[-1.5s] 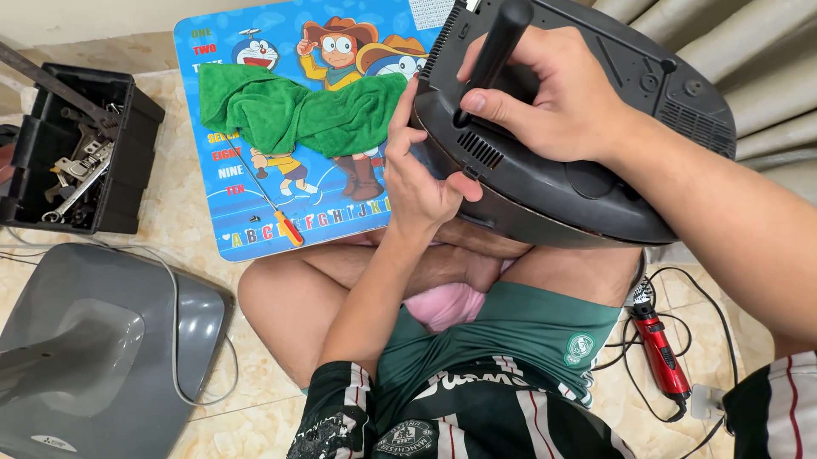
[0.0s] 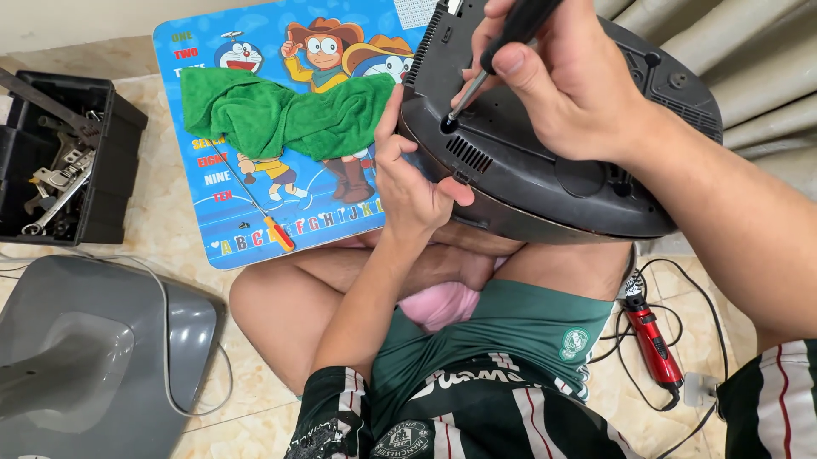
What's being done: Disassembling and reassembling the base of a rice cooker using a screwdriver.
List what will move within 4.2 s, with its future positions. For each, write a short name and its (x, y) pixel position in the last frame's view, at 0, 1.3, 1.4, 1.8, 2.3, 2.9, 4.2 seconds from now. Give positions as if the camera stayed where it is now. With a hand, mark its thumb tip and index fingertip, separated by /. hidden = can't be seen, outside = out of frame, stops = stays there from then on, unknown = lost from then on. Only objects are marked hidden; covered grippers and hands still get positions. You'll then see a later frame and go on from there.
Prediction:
black rice cooker: (555, 112) (559, 119) (553, 121) (528, 126) (529, 126) (506, 114) (516, 103)
black-handled screwdriver: (500, 51) hidden hidden (747, 165) (763, 165) (728, 171) (614, 297)
left hand: (472, 198)/(411, 147) (478, 188)/(431, 108) (476, 189)/(428, 104) (468, 186)/(423, 95) (461, 187)/(415, 101) (579, 227)/(570, 150) (593, 216)/(575, 195)
right hand: (500, 64)/(496, 12) (803, 130)/(742, 94) outside/(790, 124) (752, 178)/(744, 162) (762, 178)/(760, 156) (709, 229)/(718, 148) (589, 261)/(624, 278)

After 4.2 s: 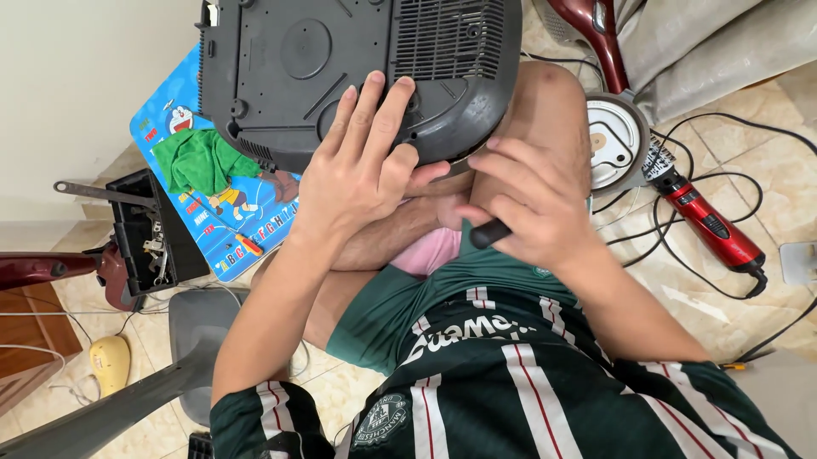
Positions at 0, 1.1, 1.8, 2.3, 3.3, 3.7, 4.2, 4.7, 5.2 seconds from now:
black rice cooker: (354, 66) (359, 73) (373, 69) (453, 10) (416, 30) (420, 34) (423, 28) stops
black-handled screwdriver: (493, 232) (523, 189) (537, 185) (673, 132) (149, 175) (168, 161) (159, 164) stops
left hand: (448, 155)/(399, 149) (459, 166)/(448, 104) (450, 179)/(441, 130) (237, 211)/(208, 206) (295, 185)/(237, 152) (291, 184)/(245, 154) stops
right hand: (455, 204)/(499, 208) (471, 162)/(516, 170) (480, 171)/(521, 166) (629, 102)/(636, 130) (144, 188)/(135, 126) (163, 168)/(153, 110) (155, 174)/(145, 118) stops

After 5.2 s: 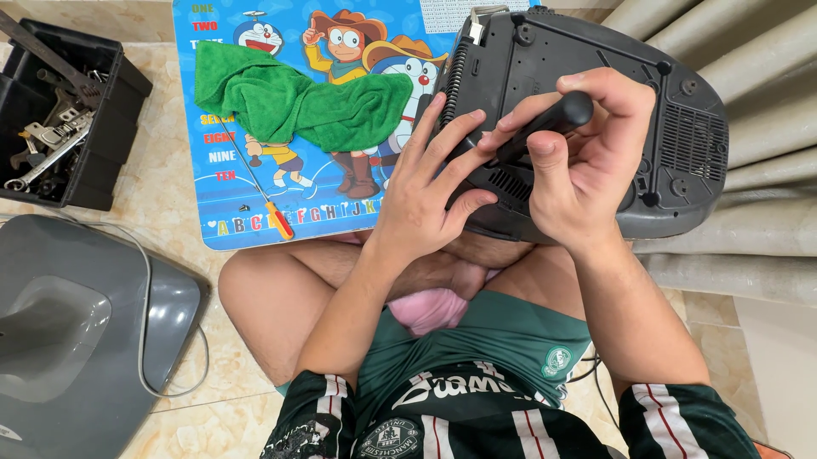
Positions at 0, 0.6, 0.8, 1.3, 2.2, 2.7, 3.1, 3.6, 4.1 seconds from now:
right hand: (536, 139)/(575, 89) (525, 147)/(561, 96) (511, 143)/(569, 92) (513, 138)/(592, 110) (513, 139)/(567, 105) (510, 142)/(572, 114) (520, 156)/(566, 114) (513, 144)/(566, 111) (510, 145)/(573, 122)

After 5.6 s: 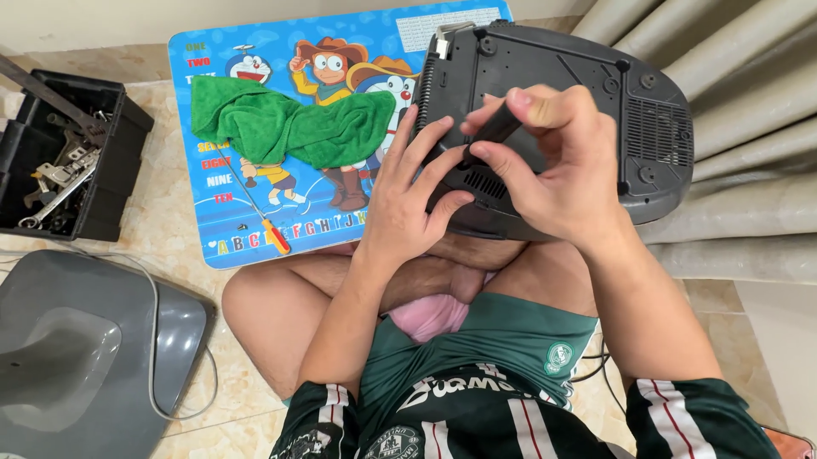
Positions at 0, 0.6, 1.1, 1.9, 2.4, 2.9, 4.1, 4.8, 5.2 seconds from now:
black rice cooker: (549, 130) (540, 127) (552, 123) (562, 128) (563, 139) (561, 132) (551, 139) stops
black-handled screwdriver: (495, 130) (494, 128) (508, 123) (503, 113) (510, 135) (714, 9) (684, 23) (673, 24) (672, 20)
right hand: (480, 146)/(524, 114) (493, 142)/(543, 109) (473, 139)/(525, 114) (482, 144)/(508, 113) (499, 143)/(539, 95) outside (668, 25)/outside (640, 41)/outside (657, 36)/outside

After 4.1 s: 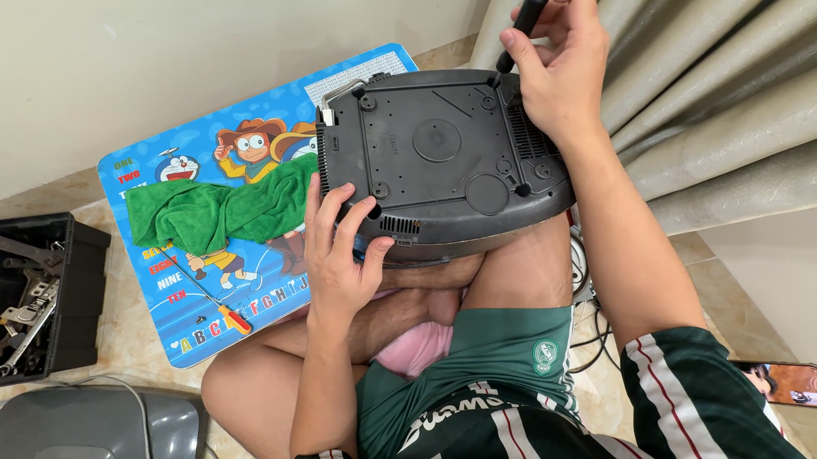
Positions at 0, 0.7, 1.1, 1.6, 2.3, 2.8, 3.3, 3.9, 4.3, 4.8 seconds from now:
right hand: (508, 38)/(533, 3) (495, 55)/outside (504, 49)/(529, 6) (497, 53)/(524, 9) (507, 43)/outside (504, 49)/outside (504, 49)/outside (500, 50)/outside (495, 52)/(522, 10) (503, 47)/(530, 5)

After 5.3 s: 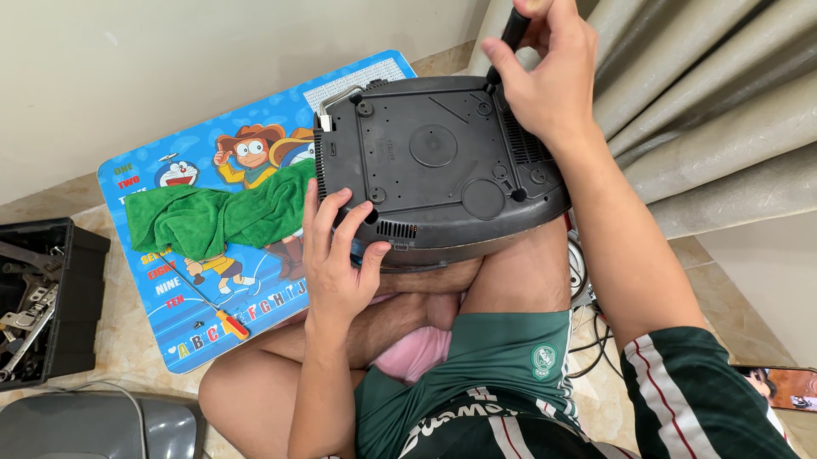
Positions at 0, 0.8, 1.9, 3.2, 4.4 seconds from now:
right hand: (493, 52)/(517, 11) (501, 53)/(516, 19) (501, 59)/(525, 22) (491, 62)/(518, 21) (490, 59)/(510, 29)

